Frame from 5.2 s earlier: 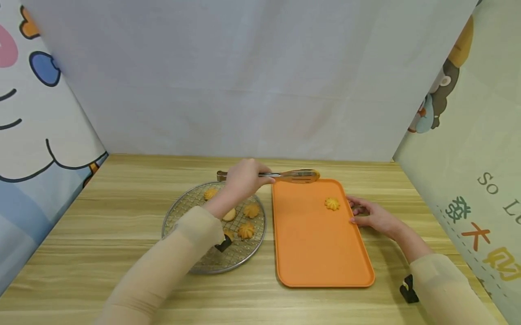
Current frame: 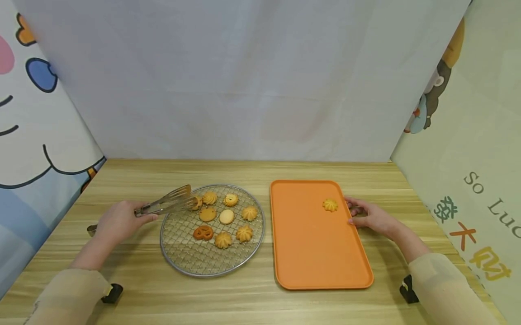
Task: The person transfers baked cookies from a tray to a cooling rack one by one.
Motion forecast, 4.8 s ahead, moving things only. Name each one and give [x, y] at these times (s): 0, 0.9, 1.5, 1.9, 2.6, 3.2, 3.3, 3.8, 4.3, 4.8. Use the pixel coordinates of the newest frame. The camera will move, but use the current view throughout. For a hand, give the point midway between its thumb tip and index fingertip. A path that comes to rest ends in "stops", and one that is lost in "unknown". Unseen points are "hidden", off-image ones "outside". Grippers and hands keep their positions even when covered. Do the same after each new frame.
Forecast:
metal tongs: [147, 210] [156, 195] [168, 184] [183, 171] [224, 164] [258, 172] [262, 173] [279, 177] [290, 189] [298, 198]
left hand: [158, 207] [168, 193] [180, 181] [194, 168] [231, 163] [261, 173] [264, 173] [281, 177] [291, 189] [297, 198]

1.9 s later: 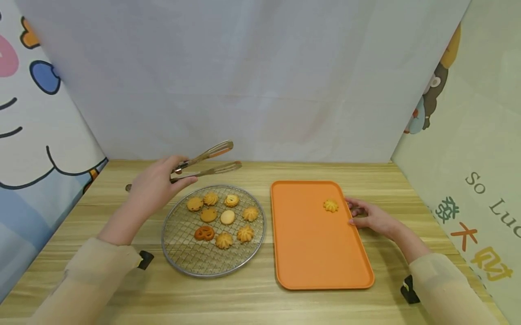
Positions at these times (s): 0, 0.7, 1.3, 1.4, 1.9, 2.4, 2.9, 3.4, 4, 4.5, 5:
metal tongs: [184, 172] [225, 164] [258, 173] [262, 174] [280, 177] [291, 189] [299, 199] [301, 199] [302, 200] [301, 200] [298, 196]
left hand: [195, 169] [232, 164] [262, 173] [265, 173] [282, 178] [291, 190] [297, 198] [299, 199] [300, 200] [299, 201] [297, 196]

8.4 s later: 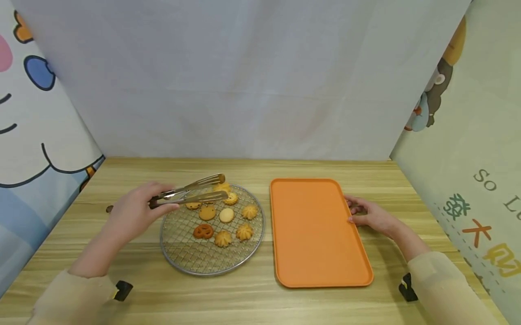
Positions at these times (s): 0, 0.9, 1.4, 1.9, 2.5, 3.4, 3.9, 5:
metal tongs: [170, 197] [145, 216] [142, 222] [142, 223] [141, 218] [152, 188] [166, 178] [180, 181]
yellow flower-shaped cookie: [221, 189] [194, 206] [190, 217] [189, 219] stops
left hand: [180, 196] [156, 214] [154, 220] [153, 221] [153, 215] [162, 184] [174, 175] [185, 180]

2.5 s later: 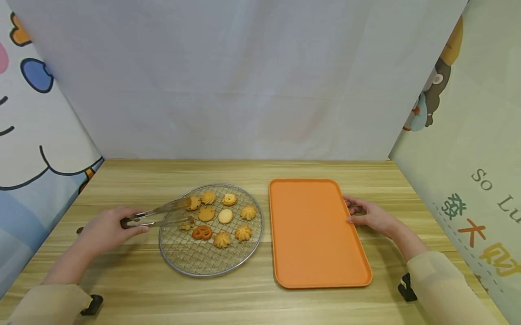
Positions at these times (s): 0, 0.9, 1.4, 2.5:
metal tongs: [139, 219] [151, 190] [164, 179] [178, 182]
left hand: [152, 216] [161, 186] [173, 176] [184, 181]

